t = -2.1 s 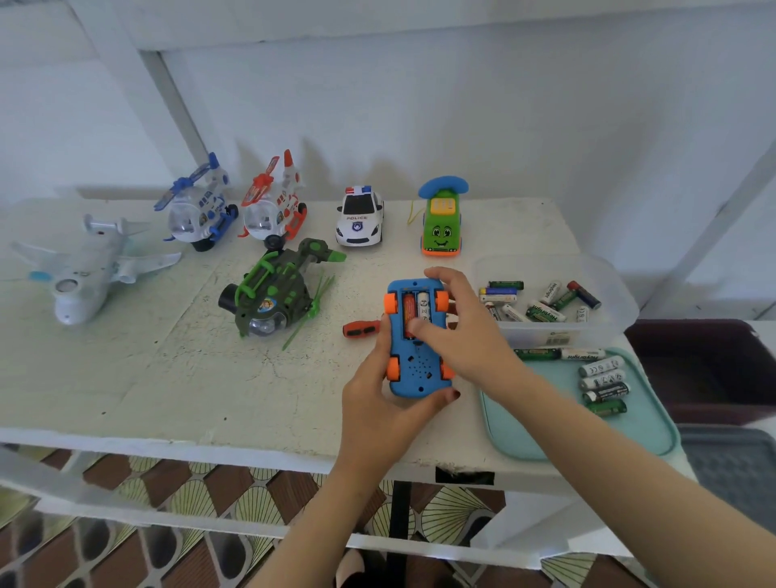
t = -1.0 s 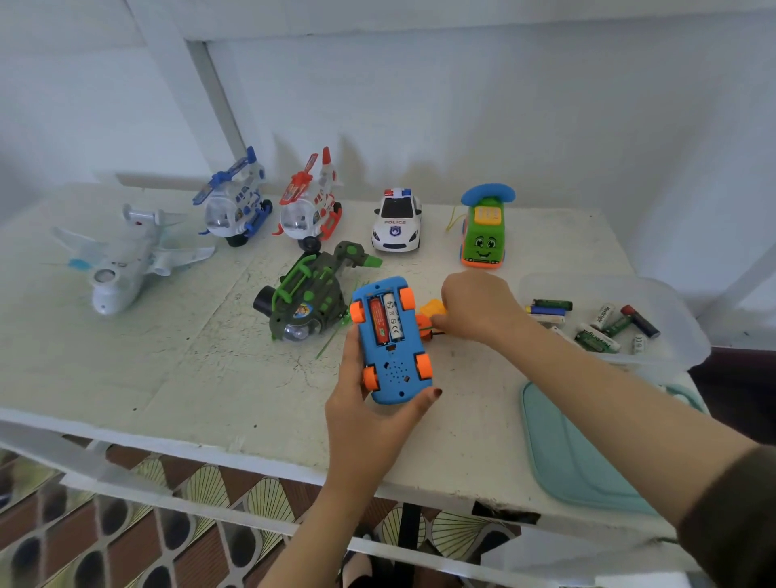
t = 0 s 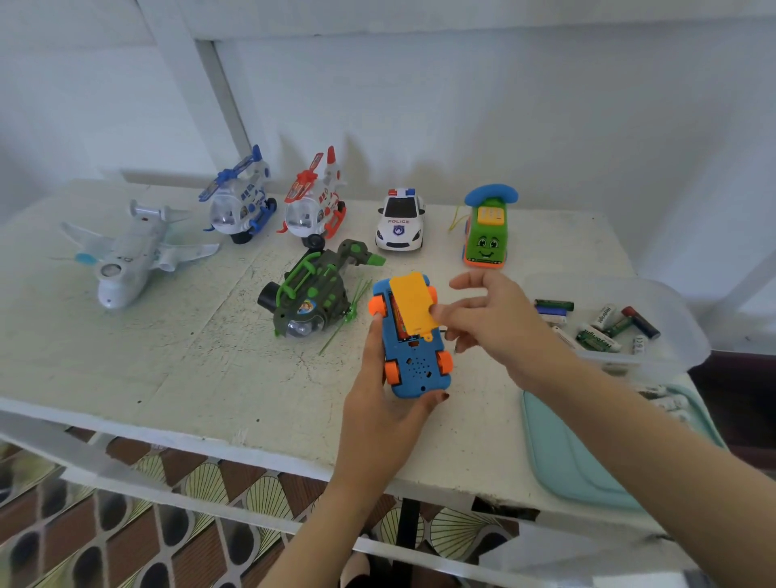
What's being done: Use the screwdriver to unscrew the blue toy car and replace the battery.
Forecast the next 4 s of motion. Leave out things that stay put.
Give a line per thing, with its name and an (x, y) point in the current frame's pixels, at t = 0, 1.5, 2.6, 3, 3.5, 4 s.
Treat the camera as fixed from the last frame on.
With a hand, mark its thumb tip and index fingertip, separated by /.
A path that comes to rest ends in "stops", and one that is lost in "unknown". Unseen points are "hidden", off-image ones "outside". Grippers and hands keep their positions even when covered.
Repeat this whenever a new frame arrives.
right hand: (429, 308)/(447, 284) (421, 306)/(450, 313) (453, 335)/(457, 336) (455, 338)/(458, 339) (418, 347)/(413, 344) (415, 347)/(416, 348)

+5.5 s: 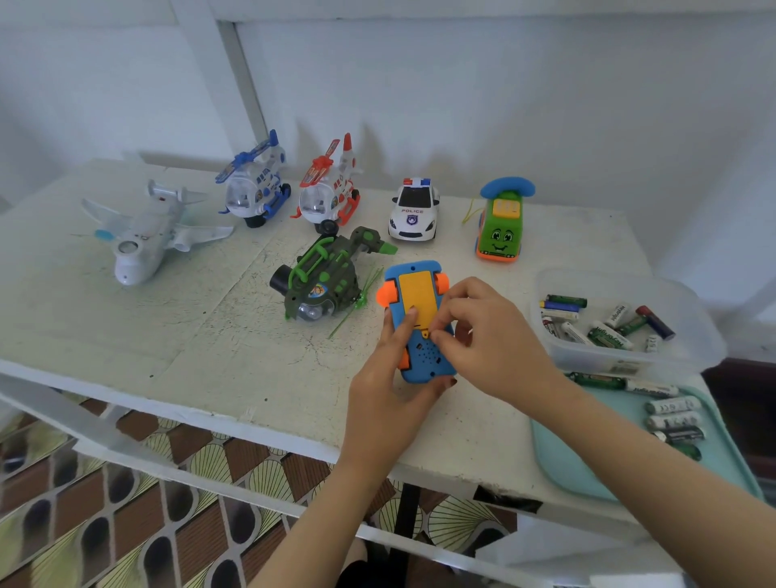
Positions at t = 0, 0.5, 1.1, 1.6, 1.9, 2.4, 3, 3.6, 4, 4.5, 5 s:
blue and yellow toy phone car: (420, 323) (419, 322) (420, 322) (418, 321) (418, 322) (419, 323) (423, 327) (430, 337) stops
yellow battery cover: (418, 297) (418, 296) (419, 298) (418, 296) (418, 297) (415, 303) (414, 310) (419, 326) stops
left hand: (452, 375)/(410, 307) (450, 373)/(405, 301) (449, 374)/(404, 304) (450, 371)/(406, 303) (452, 373)/(409, 302) (429, 358)/(384, 309) (436, 363)/(373, 287) (417, 356)/(386, 301) (417, 350)/(382, 300) stops
right hand: (432, 332)/(432, 333) (426, 327)/(426, 331) (427, 328)/(435, 325) (430, 334)/(428, 334) (432, 331)/(428, 332) (440, 327)/(439, 329) (447, 324)/(447, 323) (453, 333)/(458, 334) (456, 334)/(458, 335) (452, 332)/(454, 335) (448, 343)/(444, 310)

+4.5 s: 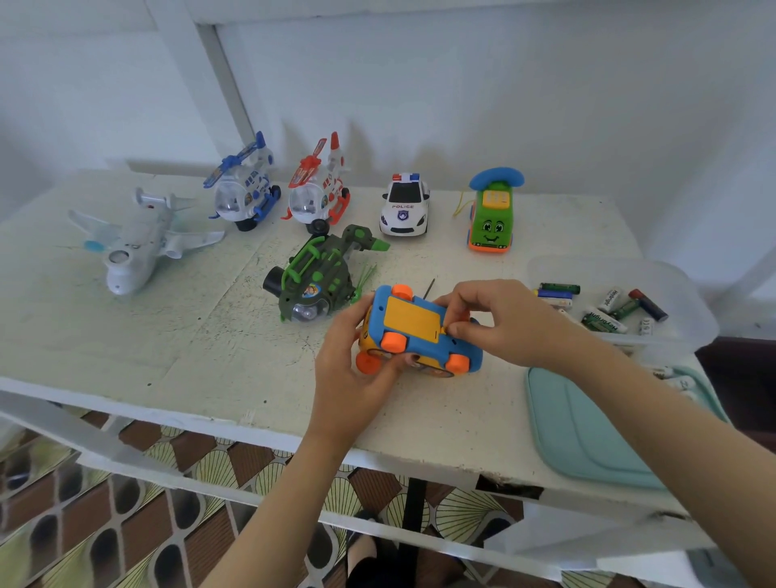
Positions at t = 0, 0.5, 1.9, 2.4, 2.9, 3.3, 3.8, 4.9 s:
blue and yellow toy phone car: (421, 331) (421, 331) (353, 375) (364, 362) (395, 330) stops
yellow battery cover: (412, 320) (411, 319) (331, 375) (342, 362) (380, 329) stops
red-handled screwdriver: (428, 290) (428, 290) (382, 330) (398, 302) (483, 230) (478, 260) (471, 266) (472, 292)
left hand: (411, 344)/(374, 296) (411, 342)/(375, 295) (349, 413)/(310, 337) (359, 397)/(323, 327) (395, 358)/(350, 296) stops
right hand: (446, 324)/(447, 327) (442, 336)/(437, 303) (396, 332)/(376, 316) (401, 305)/(400, 295) (475, 234)/(488, 176) (466, 265)/(479, 209) (458, 271)/(466, 214) (454, 289)/(464, 260)

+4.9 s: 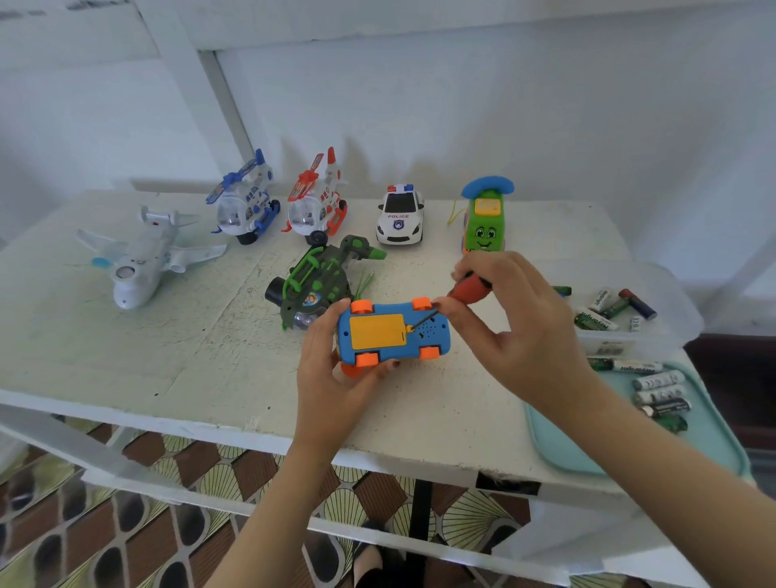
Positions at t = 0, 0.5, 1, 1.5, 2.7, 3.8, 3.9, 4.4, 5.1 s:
red-handled screwdriver: (462, 293) (461, 296) (458, 297) (455, 290) (469, 290) (456, 289) (446, 287) (473, 284) (464, 284)
right hand: (445, 291)/(455, 264) (466, 296)/(469, 222) (472, 287)/(474, 217) (468, 280)/(460, 214) (454, 263)/(472, 204) (449, 256)/(453, 200) (462, 257)/(463, 188) (461, 270)/(471, 204) (448, 257)/(455, 235)

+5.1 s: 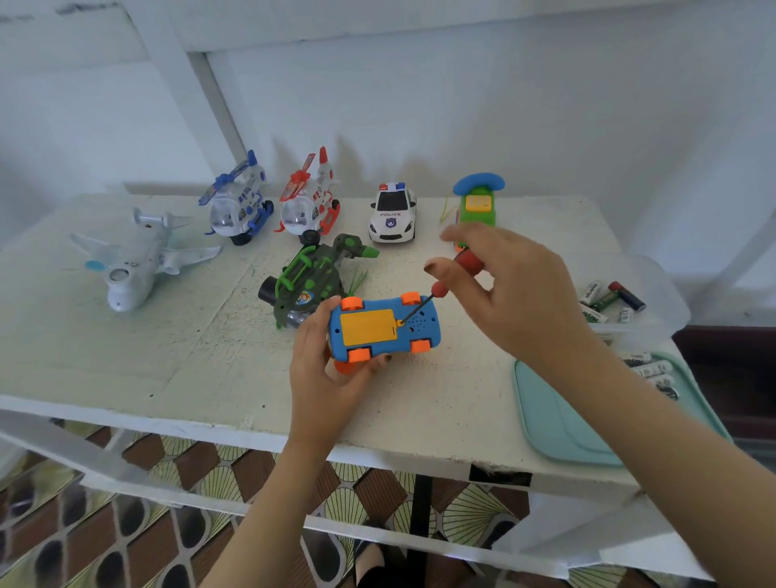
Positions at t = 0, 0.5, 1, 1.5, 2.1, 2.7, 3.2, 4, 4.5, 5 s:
blue and yellow toy phone car: (384, 329) (383, 329) (384, 329) (384, 329) (384, 329) (383, 327) (380, 324) (380, 325) (386, 328) (398, 268)
red-handled screwdriver: (451, 278) (431, 266) (428, 270) (429, 273) (441, 281) (434, 274) (439, 268) (474, 338) (462, 364) (462, 364)
left hand: (381, 351)/(338, 296) (380, 351)/(340, 298) (380, 349)/(338, 296) (379, 351)/(337, 298) (380, 351)/(338, 296) (378, 348)/(335, 295) (378, 347)/(335, 295) (377, 346)/(333, 294) (377, 347)/(337, 293) (343, 240)/(362, 250)
right hand: (433, 251)/(442, 229) (423, 250)/(412, 233) (431, 255)/(407, 188) (412, 251)/(433, 248) (449, 257)/(414, 224) (446, 273)/(428, 257) (422, 255)/(485, 269) (477, 365)/(479, 344) (428, 381)/(423, 297) (389, 324)/(421, 280)

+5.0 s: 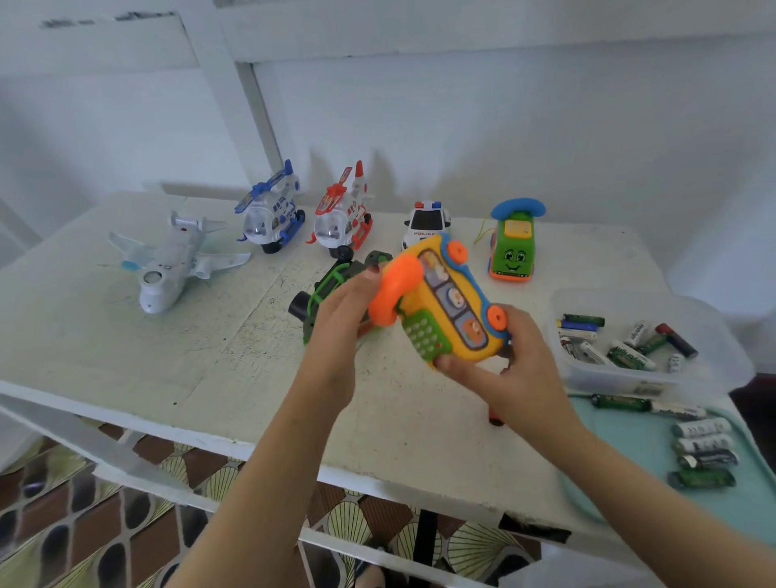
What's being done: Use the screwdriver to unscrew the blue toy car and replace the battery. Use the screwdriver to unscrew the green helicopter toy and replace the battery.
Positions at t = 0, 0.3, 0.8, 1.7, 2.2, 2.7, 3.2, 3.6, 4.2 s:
blue and yellow toy phone car: (444, 301) (460, 292) (467, 313) (468, 304) stops
red-handled screwdriver: (496, 416) (496, 416) (496, 416) (522, 367) (489, 360) (424, 303) (358, 276) (347, 338) (327, 243)
green toy helicopter: (330, 295) (330, 295) (330, 295) (330, 295) (341, 299) (337, 297) (321, 301) (289, 283) (318, 285)
left hand: (388, 267)/(407, 279) (452, 276)/(458, 256) (460, 300)/(467, 285) (376, 321)/(381, 302) (355, 298)/(327, 331) (337, 340)/(306, 289) (307, 331)/(291, 278) (278, 316)/(250, 262) (234, 300)/(219, 242)
right hand: (431, 360)/(465, 313) (458, 297)/(476, 297) (463, 312)/(461, 325) (516, 355)/(495, 343) (480, 378)/(477, 359) (431, 317)/(418, 288) (393, 250)/(384, 246) (329, 262)/(353, 295) (297, 281)/(319, 246)

